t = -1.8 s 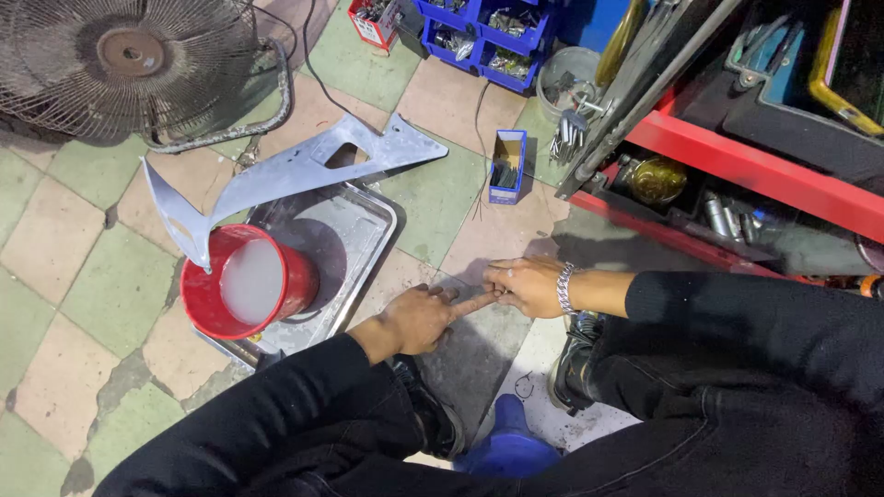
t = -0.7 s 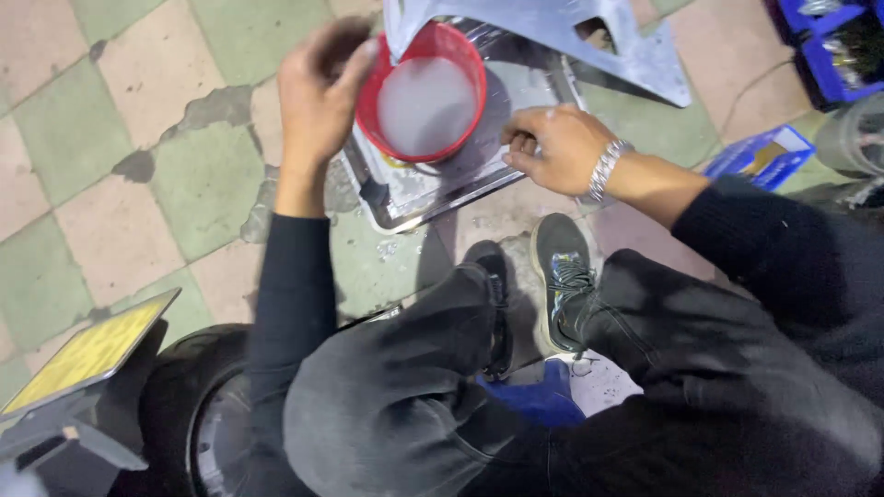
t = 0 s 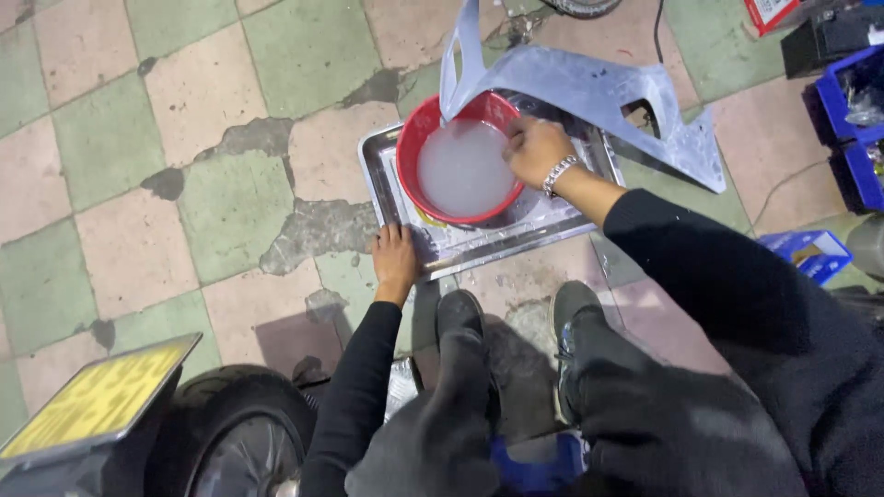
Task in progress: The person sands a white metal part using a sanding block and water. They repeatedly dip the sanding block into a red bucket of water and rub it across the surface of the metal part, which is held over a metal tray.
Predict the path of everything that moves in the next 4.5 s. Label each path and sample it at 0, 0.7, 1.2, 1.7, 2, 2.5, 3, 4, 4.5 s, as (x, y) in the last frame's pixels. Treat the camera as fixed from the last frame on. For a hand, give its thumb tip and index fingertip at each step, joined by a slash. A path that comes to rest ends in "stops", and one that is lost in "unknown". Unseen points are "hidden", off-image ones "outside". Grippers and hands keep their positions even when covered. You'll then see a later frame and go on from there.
white-grey motorcycle fairing panel: (577, 83) (577, 82) (603, 102) (612, 104) (586, 109) (523, 110) (503, 113) (522, 145) (531, 151)
dark sandpaper piece: (420, 244) (389, 213) (395, 188) (387, 189) (368, 196) (384, 212) (388, 212) (395, 212) (386, 198)
left hand: (408, 243)/(406, 231) (383, 224)/(379, 220) (394, 207)/(385, 198) (384, 209)/(378, 202) (358, 216)/(357, 215) (384, 225)/(377, 226) (391, 223)/(384, 227) (414, 235)/(408, 210) (425, 219)/(400, 193)
right hand: (508, 144)/(507, 134) (560, 96)/(560, 98) (551, 144)/(565, 160) (557, 153)/(573, 150) (545, 148)/(560, 152) (499, 165)/(510, 159) (457, 190)/(469, 194) (451, 217)/(410, 160) (456, 217)/(412, 170)

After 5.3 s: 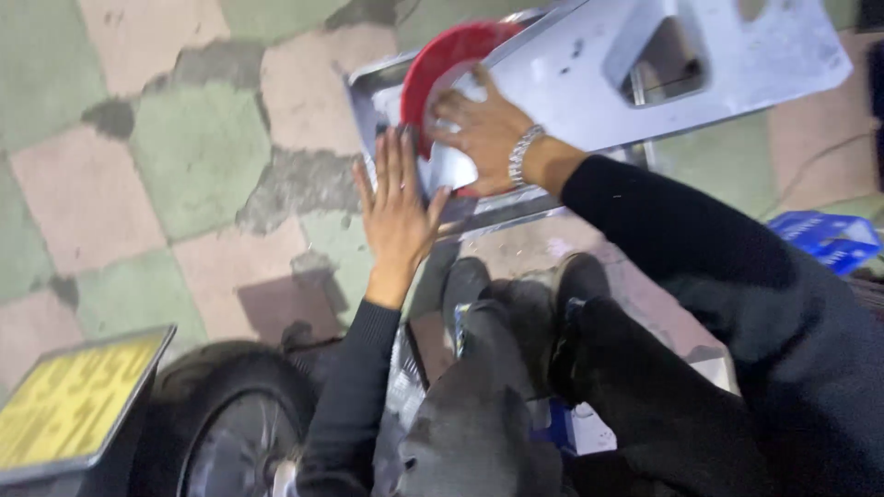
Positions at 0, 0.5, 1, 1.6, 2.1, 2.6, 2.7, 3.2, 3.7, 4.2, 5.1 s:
white-grey motorcycle fairing panel: (573, 86) (702, 79) (846, 26) (672, 105) (798, 183) (827, 209) (818, 211) (807, 219) (808, 227) (832, 243) (844, 258)
dark sandpaper piece: (399, 149) (501, 150) hidden hidden (517, 236) (571, 287) (533, 237) (551, 266) (551, 290) (521, 237) (549, 270)
left hand: (451, 185)/(405, 135) (525, 195)/(512, 155) (580, 265)/(548, 258) (530, 292)/(523, 255) (555, 278)/(536, 227) (584, 317)/(570, 259) (562, 278)/(539, 223) (573, 296)/(551, 243) (572, 316)/(556, 267) (568, 296)/(550, 241) (580, 312)/(558, 252)
right hand: (459, 193)/(428, 131) (541, 156)/(498, 115) (586, 230)/(584, 177) (539, 263)/(560, 210) (583, 295)/(591, 249) (608, 303)/(616, 259) (600, 309)/(613, 265) (597, 307)/(609, 266) (600, 313)/(610, 273) (601, 322)/(618, 287) (605, 320)/(621, 291)

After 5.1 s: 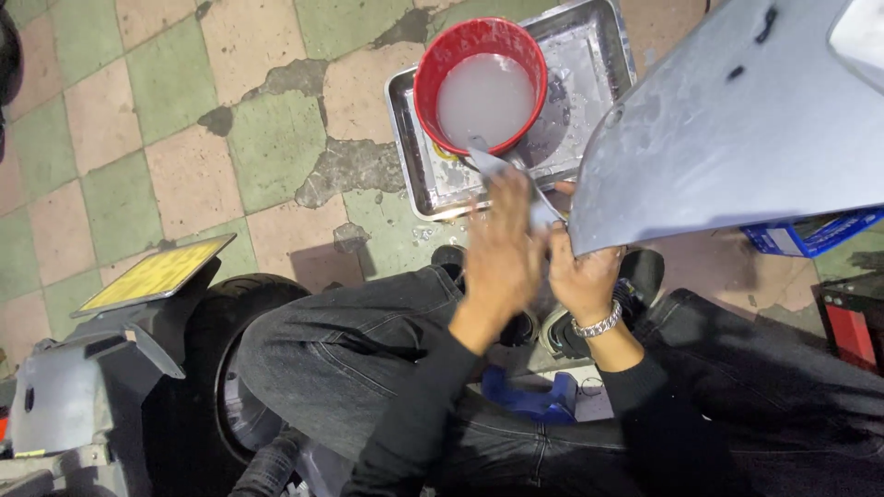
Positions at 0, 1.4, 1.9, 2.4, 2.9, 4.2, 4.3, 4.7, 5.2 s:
white-grey motorcycle fairing panel: (732, 138) (726, 150) (753, 134) (739, 119) outside outside outside outside outside
dark sandpaper piece: (514, 191) (512, 176) (535, 214) (492, 165) (498, 67) (477, 78) (481, 73) (490, 74) (471, 61)
left hand: (541, 227)/(522, 176) (538, 227)/(517, 176) (556, 252)/(541, 199) (514, 191)/(495, 137) (480, 90)/(477, 94) (468, 75)/(475, 62) (471, 71)/(481, 57) (496, 82)/(503, 59) (471, 60)/(475, 48)
right hand: (552, 220)/(561, 191) (540, 211)/(568, 191) (562, 215)/(571, 190) (537, 198)/(547, 172) (566, 37)/(585, 6) (543, 72)/(557, 50) (533, 74)/(550, 54) (521, 67)/(531, 48) (535, 93)/(551, 73)

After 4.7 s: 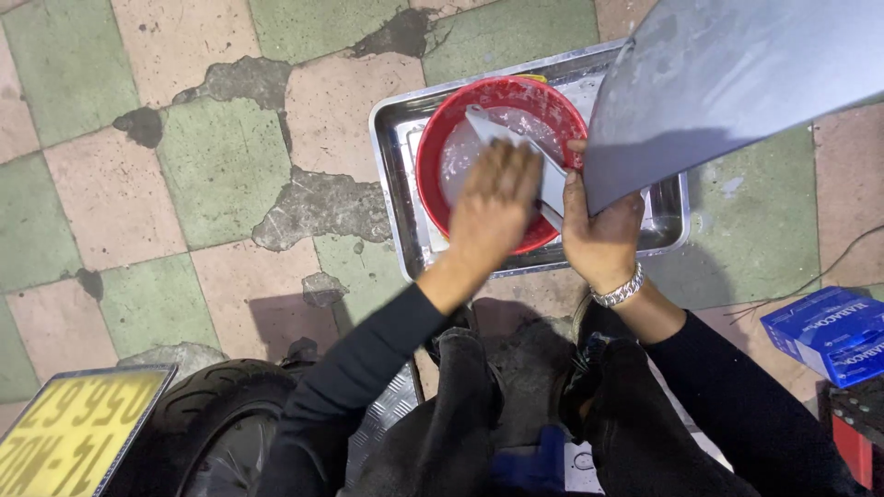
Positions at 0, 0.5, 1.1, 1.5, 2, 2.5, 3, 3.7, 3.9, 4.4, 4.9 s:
white-grey motorcycle fairing panel: (739, 76) (745, 83) (750, 96) (730, 85) (739, 91) (742, 69) (740, 76) (714, 89) (697, 87) (677, 95) (673, 120)
dark sandpaper piece: (522, 168) (500, 156) (498, 139) (498, 134) (500, 87) (539, 164) (523, 126) (487, 124) (473, 107) (451, 102) (459, 123)
left hand: (529, 180)/(542, 153) (500, 155)/(508, 139) (488, 190)/(511, 144) (500, 195)/(504, 130) (489, 145)/(507, 89) (518, 228)/(544, 157) (505, 190)/(531, 130) (476, 180)/(495, 123) (478, 163)/(483, 110) (455, 156)/(459, 102) (455, 171)/(459, 116)
right hand: (569, 176)/(585, 152) (577, 196)/(601, 175) (569, 199)/(592, 172) (549, 193)/(584, 169) (536, 175)/(570, 140) (558, 155)/(604, 126) (564, 161)/(605, 135) (525, 187)/(560, 165) (516, 194)/(548, 172) (506, 199)/(537, 197) (507, 212)/(521, 234)

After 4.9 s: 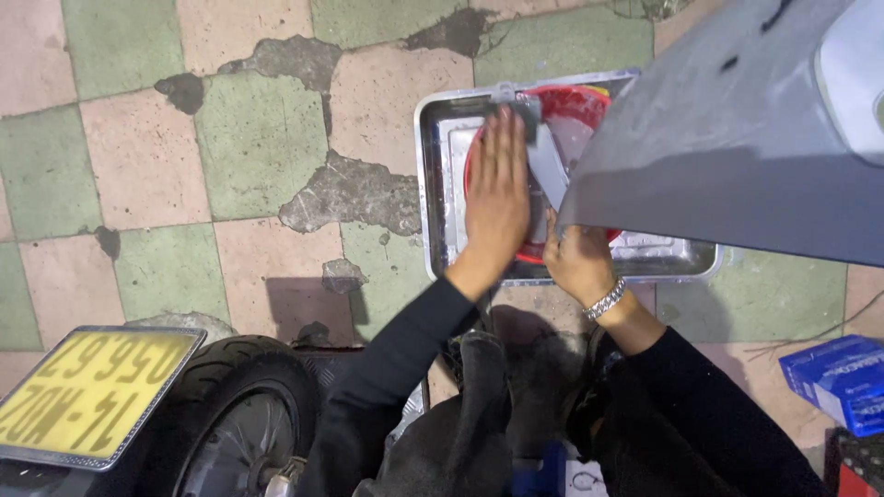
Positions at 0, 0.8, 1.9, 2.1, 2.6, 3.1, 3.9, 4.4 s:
white-grey motorcycle fairing panel: (732, 145) (705, 130) (770, 91) (779, 106) (794, 95) (796, 95) (795, 90) (802, 93)
dark sandpaper piece: (515, 123) (514, 130) (527, 145) (505, 101) (528, 118) (540, 152) (540, 143) (546, 123)
left hand: (503, 171)/(516, 116) (502, 178)/(515, 128) (519, 191)/(529, 138) (500, 157)/(510, 106) (559, 217)/(532, 127) (547, 217)/(541, 146) (555, 203)/(543, 142) (552, 195)/(544, 121)
right hand: (547, 218)/(559, 242) (552, 218)/(554, 219) (561, 207)/(553, 221) (562, 206)/(551, 221) (573, 204)/(573, 217) (574, 198)/(582, 185) (568, 192)/(556, 219) (567, 192)/(568, 196)

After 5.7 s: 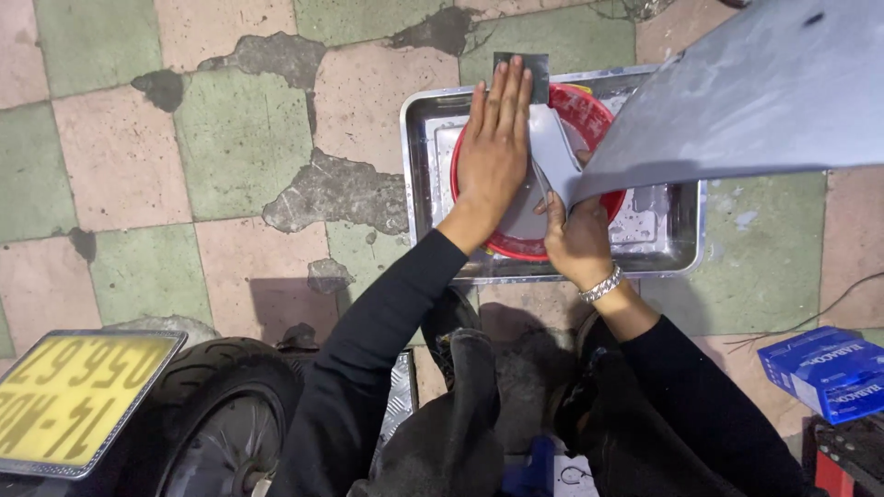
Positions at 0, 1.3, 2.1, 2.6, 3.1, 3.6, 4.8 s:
white-grey motorcycle fairing panel: (773, 97) (766, 97) (773, 92) (763, 94) (758, 97) (755, 105) (757, 115)
dark sandpaper piece: (521, 77) (530, 113) (518, 104) (522, 127) (527, 118) (512, 77) (541, 98)
left hand: (514, 131)/(532, 78) (514, 168)/(525, 111) (517, 165)/(516, 111) (533, 187)/(523, 130) (518, 167)/(520, 116) (504, 140)/(510, 85) (517, 149)/(539, 99)
right hand: (552, 195)/(562, 196) (548, 198)/(552, 210) (550, 194)/(554, 209) (541, 194)/(562, 205) (547, 196)/(553, 216) (545, 199)/(534, 214) (536, 200)/(559, 212)

